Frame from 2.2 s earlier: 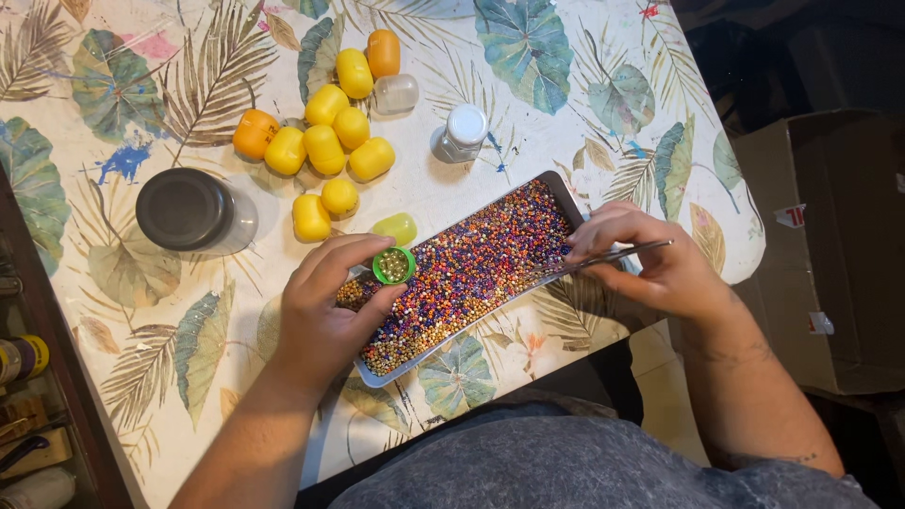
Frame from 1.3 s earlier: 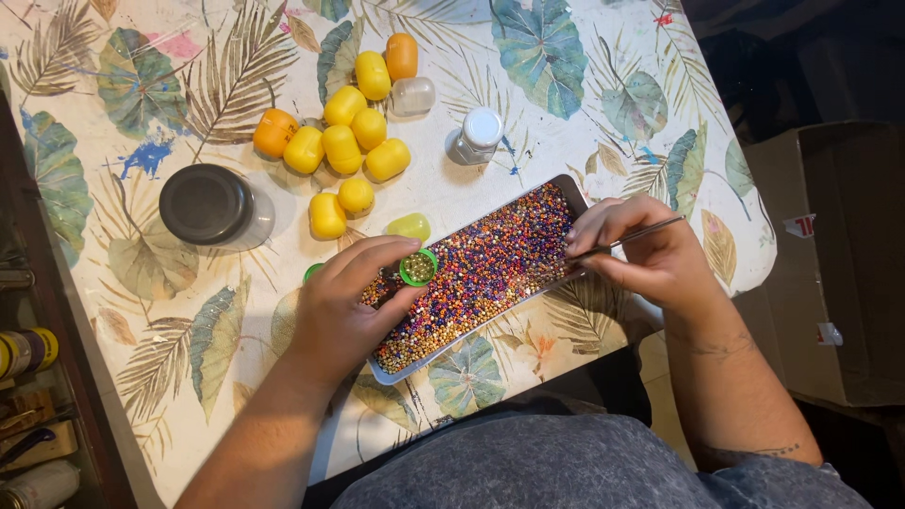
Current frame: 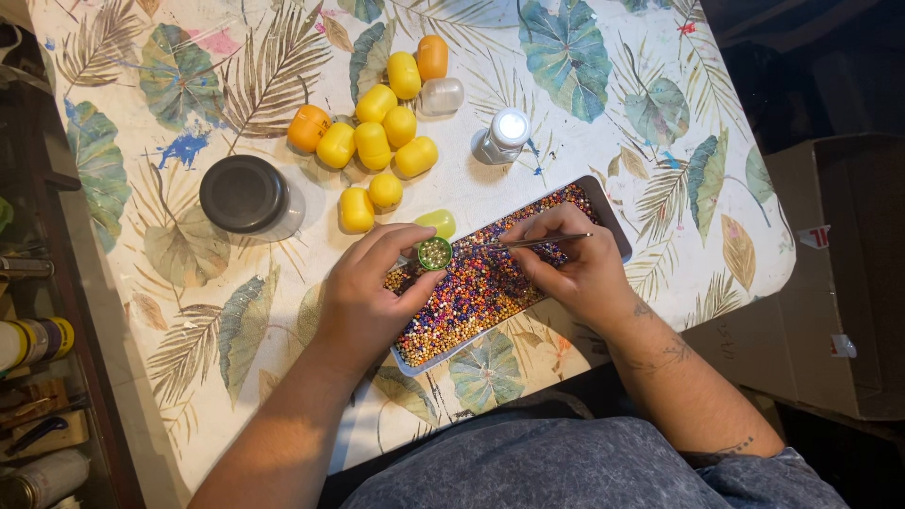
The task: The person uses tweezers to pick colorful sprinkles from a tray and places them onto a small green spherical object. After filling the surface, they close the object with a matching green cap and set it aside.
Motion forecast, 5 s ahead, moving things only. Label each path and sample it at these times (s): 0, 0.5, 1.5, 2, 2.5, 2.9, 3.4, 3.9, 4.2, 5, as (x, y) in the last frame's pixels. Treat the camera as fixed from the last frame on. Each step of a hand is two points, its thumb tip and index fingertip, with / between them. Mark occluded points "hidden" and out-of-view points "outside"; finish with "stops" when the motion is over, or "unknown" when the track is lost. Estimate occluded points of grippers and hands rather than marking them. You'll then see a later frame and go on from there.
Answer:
metal tweezers: (529, 243) (556, 234) (623, 239) (617, 237) (614, 231) (617, 233) (616, 231) (605, 272) (615, 255) (623, 249)
right hand: (515, 251)/(533, 241) (528, 246)/(552, 232) (597, 237)/(626, 232) (589, 237)/(617, 230) (591, 231)/(618, 226) (592, 231)/(618, 227) (589, 230)/(616, 226) (547, 273)/(586, 263) (568, 258)/(599, 247) (595, 252)/(622, 242)

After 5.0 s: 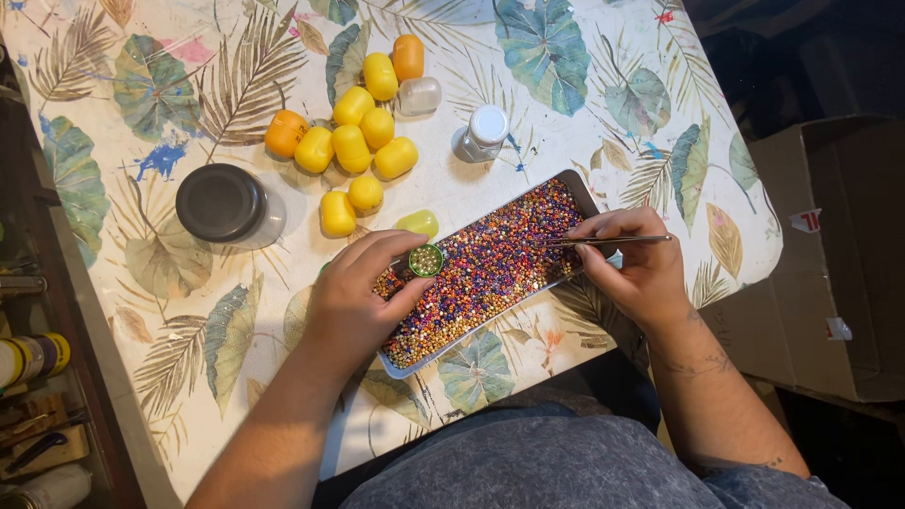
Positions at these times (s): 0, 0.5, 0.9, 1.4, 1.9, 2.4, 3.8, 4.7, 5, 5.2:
metal tweezers: (605, 242) (582, 253) (586, 254) (581, 255) (552, 299) (583, 278) (575, 255) (538, 303) (620, 236) (627, 241)
right hand: (579, 247)/(604, 235) (552, 261)/(590, 246) (537, 260)/(571, 245) (549, 248)/(574, 252) (517, 290)/(535, 293) (544, 265)/(572, 273) (543, 246)/(569, 249) (488, 300)/(514, 298) (595, 227)/(629, 233) (598, 227)/(630, 239)

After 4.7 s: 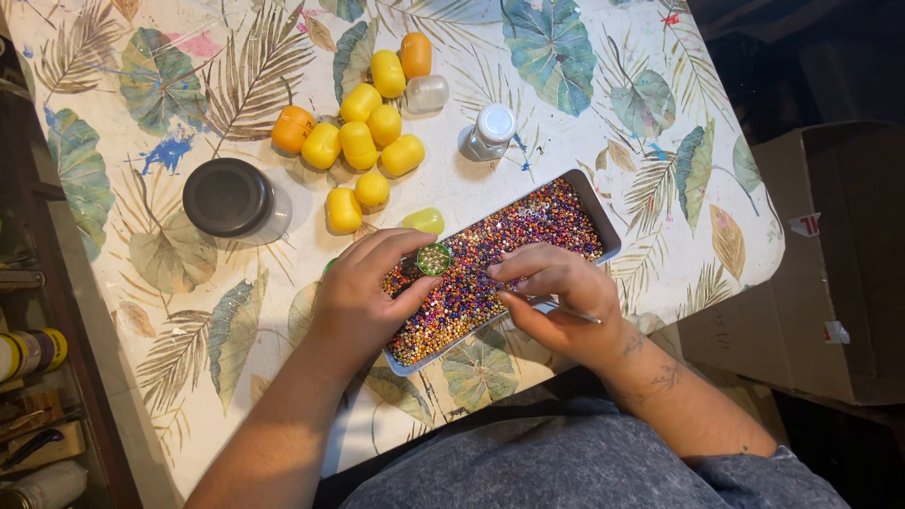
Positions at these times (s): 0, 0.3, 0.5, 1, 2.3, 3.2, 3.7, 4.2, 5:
metal tweezers: (544, 301) (625, 235) (632, 241) (623, 242) (634, 237) (631, 236) (624, 245) (627, 232) (630, 234)
right hand: (494, 298)/(520, 295) (601, 227)/(634, 233) (603, 227)/(635, 239) (595, 230)/(620, 242) (612, 226)/(642, 238) (605, 221)/(630, 233) (598, 230)/(623, 243) (605, 218)/(629, 230) (608, 221)/(632, 233)

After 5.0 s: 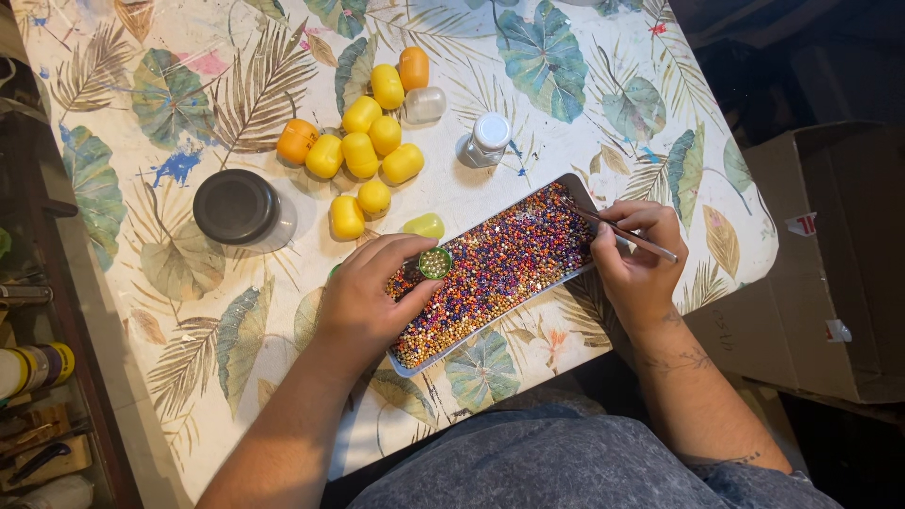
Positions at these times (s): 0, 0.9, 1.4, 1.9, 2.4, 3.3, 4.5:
metal tweezers: (625, 233) (576, 296) (633, 247) (629, 240) (628, 242) (543, 307) (636, 246)
right hand: (604, 221)/(627, 232) (526, 281)/(549, 290) (612, 231)/(636, 244) (609, 228)/(630, 240) (607, 228)/(626, 241) (498, 293)/(521, 303) (607, 238)/(637, 241)

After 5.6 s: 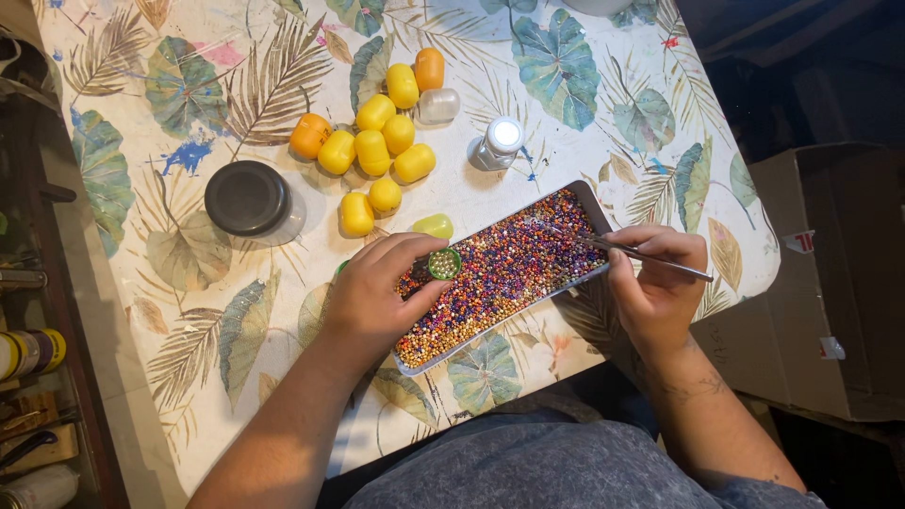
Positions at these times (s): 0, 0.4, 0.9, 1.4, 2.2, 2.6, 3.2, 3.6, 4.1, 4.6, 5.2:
metal tweezers: (633, 253) (540, 302) (508, 314) (519, 314) (502, 303) (495, 309) (499, 295) (494, 288) (533, 276) (654, 236) (618, 253)
right hand: (614, 248)/(649, 253) (504, 301)/(538, 300) (475, 298)/(494, 308) (482, 293)/(501, 305) (474, 285)/(485, 302) (463, 291)/(472, 305) (469, 278)/(479, 290) (464, 276)/(474, 285) (507, 277)/(530, 271) (624, 229)/(663, 225) (602, 249)/(631, 248)

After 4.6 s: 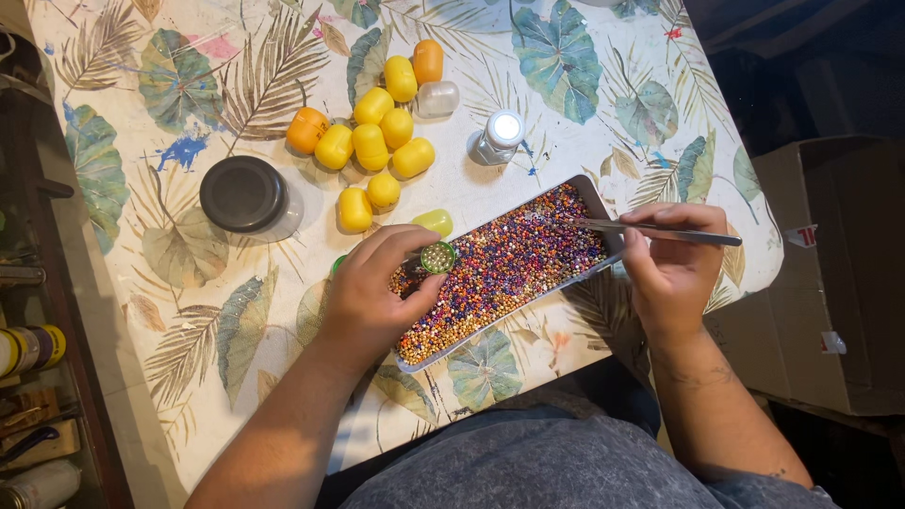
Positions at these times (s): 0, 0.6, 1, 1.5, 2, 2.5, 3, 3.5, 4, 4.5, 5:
metal tweezers: (658, 230) (620, 248) (619, 245) (603, 239) (573, 252) (606, 236) (636, 213) (616, 227) (616, 227) (618, 227) (632, 233)
right hand: (627, 224)/(666, 220) (604, 244)/(634, 243) (605, 243)/(633, 242) (594, 237)/(627, 229) (558, 251)/(590, 241) (578, 236)/(612, 230) (619, 211)/(655, 206) (595, 228)/(633, 220) (597, 227)/(631, 220) (598, 227)/(632, 220) (608, 228)/(643, 226)

